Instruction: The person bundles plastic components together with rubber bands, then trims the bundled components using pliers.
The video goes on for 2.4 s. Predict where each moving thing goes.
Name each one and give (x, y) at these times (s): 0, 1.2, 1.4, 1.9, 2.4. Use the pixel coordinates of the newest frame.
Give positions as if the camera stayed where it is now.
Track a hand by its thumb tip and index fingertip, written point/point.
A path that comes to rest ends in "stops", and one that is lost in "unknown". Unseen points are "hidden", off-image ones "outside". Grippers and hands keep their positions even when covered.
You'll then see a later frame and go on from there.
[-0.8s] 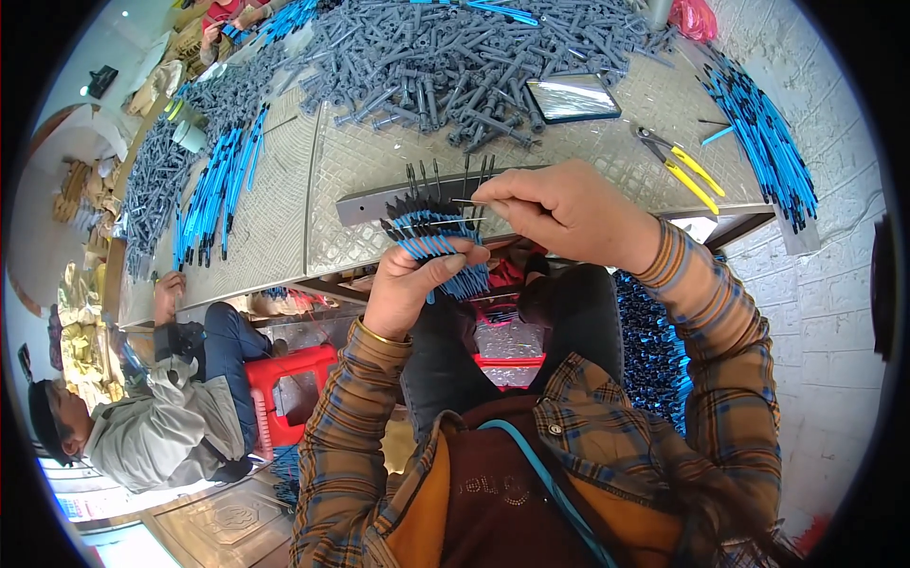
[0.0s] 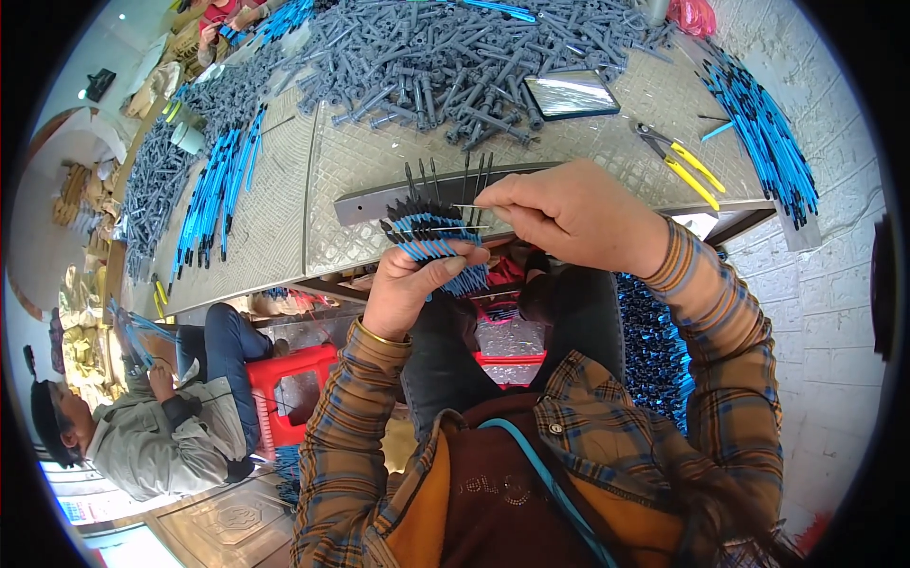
thin metal wire: (444, 229) (443, 241) (438, 244) (449, 246) (449, 251)
right hand: (514, 213)/(491, 202) (488, 227)/(465, 205) (478, 226)/(454, 203) (467, 219)/(440, 205) (472, 219)/(444, 205)

